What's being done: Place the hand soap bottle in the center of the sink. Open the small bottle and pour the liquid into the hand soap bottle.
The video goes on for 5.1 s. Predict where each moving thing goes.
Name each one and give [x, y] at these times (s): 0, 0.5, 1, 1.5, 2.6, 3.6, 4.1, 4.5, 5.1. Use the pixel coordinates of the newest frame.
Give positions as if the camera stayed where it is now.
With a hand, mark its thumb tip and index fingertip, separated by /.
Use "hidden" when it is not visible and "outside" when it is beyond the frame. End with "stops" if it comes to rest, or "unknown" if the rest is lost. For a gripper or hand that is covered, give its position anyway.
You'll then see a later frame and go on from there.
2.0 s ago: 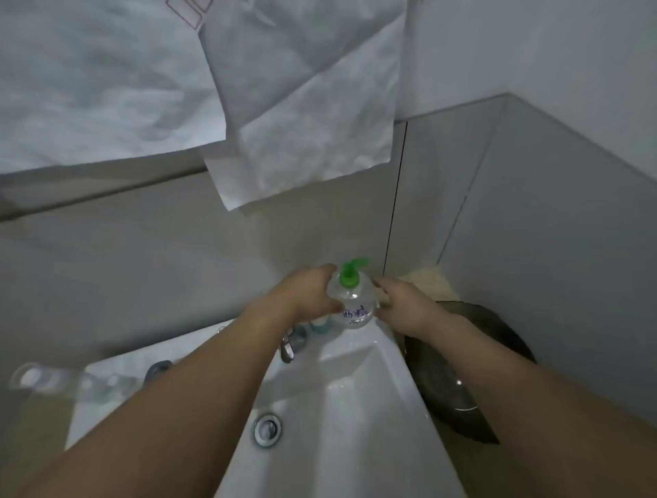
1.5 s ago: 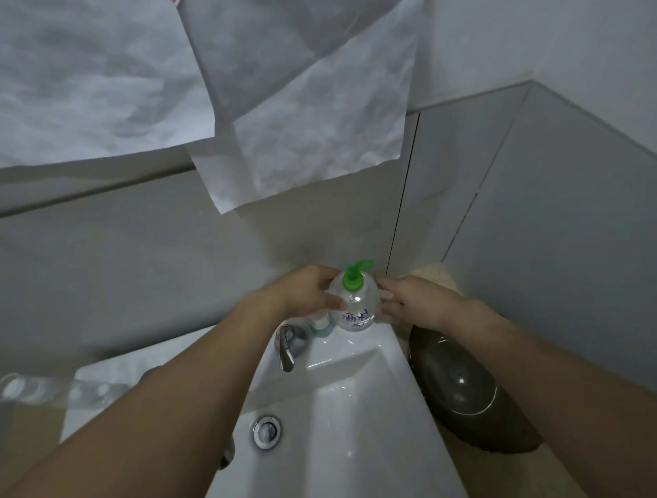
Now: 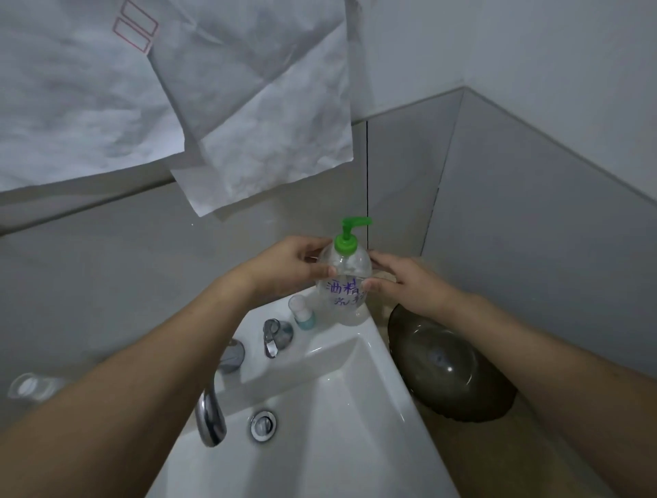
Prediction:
clear soap bottle with green pump: [345, 272] [349, 331] outside outside [305, 450] stops
small blue bottle: [305, 318] [305, 318] [305, 318] [305, 318] [305, 318] [305, 318] [306, 320] [329, 431] outside
white spray cap: [298, 305] [298, 305] [298, 305] [298, 305] [298, 305] [298, 305] [302, 302] [327, 424] outside
left hand: [332, 271]/[343, 247] [348, 338]/[341, 286] outside/[336, 423] outside/[292, 473] [293, 452]/[299, 425] [267, 427]/[267, 400] [265, 423]/[265, 397] [264, 433]/[262, 403] outside
right hand: [360, 282]/[353, 255] [368, 348]/[359, 304] outside/[358, 468] outside [319, 451]/[314, 427] [295, 340]/[317, 298] [297, 321]/[306, 300] [315, 437]/[329, 415] outside

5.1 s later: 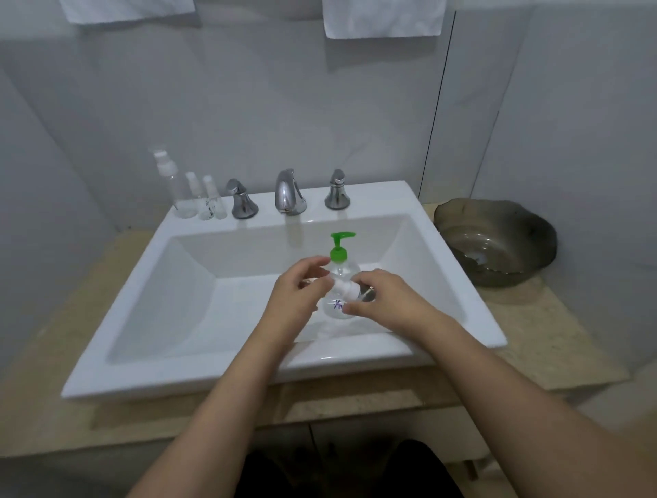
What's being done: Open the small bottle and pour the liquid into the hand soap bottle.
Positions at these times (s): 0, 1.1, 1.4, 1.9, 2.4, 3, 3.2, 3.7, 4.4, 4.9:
small blue bottle: [362, 294] [367, 303] [369, 302] [369, 302] [370, 301] [390, 266] [414, 259] [404, 234] [399, 243] [401, 242]
white spray cap: [344, 290] [340, 299] [346, 303] [346, 301] [347, 301] [317, 265] [318, 258] [387, 171] [375, 183] [371, 187]
left hand: [329, 278]/[332, 258] [350, 305]/[347, 294] [348, 287]/[341, 310] [343, 284]/[344, 283] [347, 282]/[340, 312] [320, 265]/[320, 274] [332, 262]/[328, 265] [397, 173]/[385, 171] [375, 189]/[367, 189] [391, 181]/[395, 186]
right hand: [339, 307]/[345, 292] [354, 317]/[354, 292] [358, 317]/[356, 294] [359, 315]/[357, 292] [360, 312]/[359, 291] [374, 267]/[391, 258] [390, 256]/[405, 255] [392, 236]/[403, 228] [388, 245]/[398, 242] [391, 243]/[402, 240]

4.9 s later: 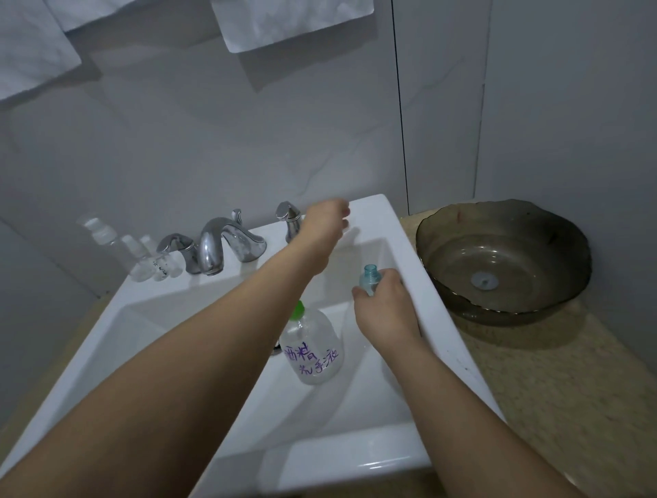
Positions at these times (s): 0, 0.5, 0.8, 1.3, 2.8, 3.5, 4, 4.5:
small blue bottle: [371, 280] [369, 280] [356, 287] [332, 301] [327, 300] [325, 290] [325, 292] [328, 295]
left hand: [348, 206]/[353, 211] [347, 194]/[350, 218] [306, 247]/[311, 253] [293, 268]/[298, 299] [289, 305]/[301, 314] [291, 255]/[306, 298] [291, 279]/[304, 297] [293, 279]/[307, 292]
right hand: [357, 284]/[375, 277] [357, 285]/[374, 274] [344, 295]/[357, 283] [322, 309]/[328, 289] [311, 312]/[319, 289] [309, 302]/[317, 277] [308, 305]/[316, 279] [310, 308]/[318, 282]

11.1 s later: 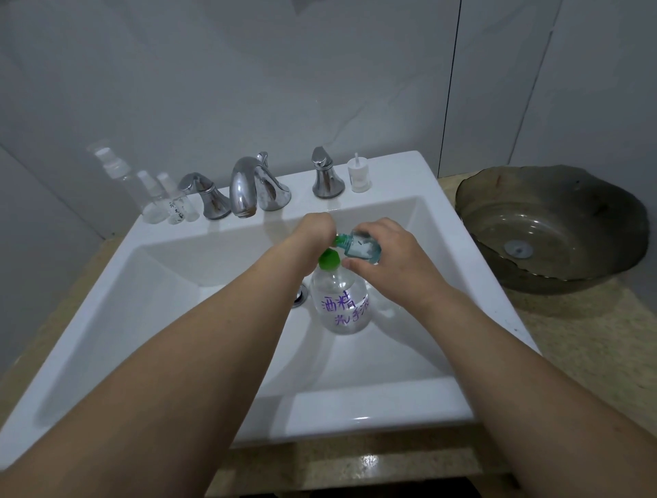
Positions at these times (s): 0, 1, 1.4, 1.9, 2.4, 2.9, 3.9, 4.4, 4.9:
left hand: [325, 228]/[331, 224] [325, 223]/[334, 226] [331, 226]/[344, 232] [335, 223]/[345, 234] [336, 217]/[346, 227] [335, 225]/[346, 231] [333, 227]/[345, 238] [337, 209]/[348, 227] [334, 224]/[342, 235]

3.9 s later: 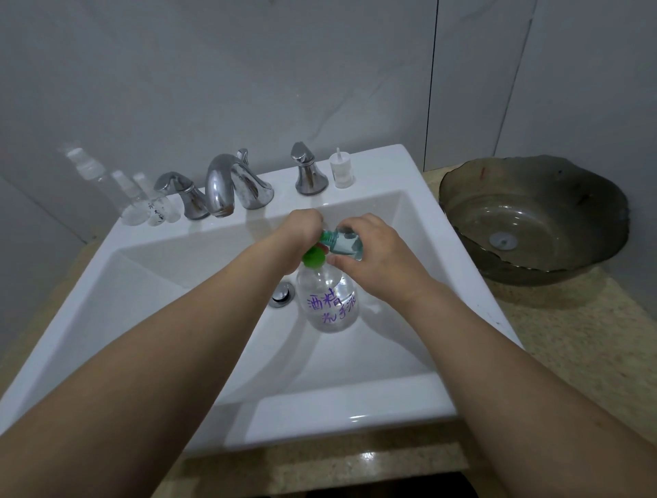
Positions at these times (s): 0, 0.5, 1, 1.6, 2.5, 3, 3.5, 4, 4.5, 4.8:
left hand: [316, 224]/[328, 234] [319, 205]/[330, 224] [316, 220]/[324, 232] [316, 222]/[325, 232] [317, 213]/[330, 230] [317, 214]/[329, 229] [313, 195]/[332, 226] [315, 233]/[322, 238] [315, 206]/[327, 221] [320, 216]/[325, 229]

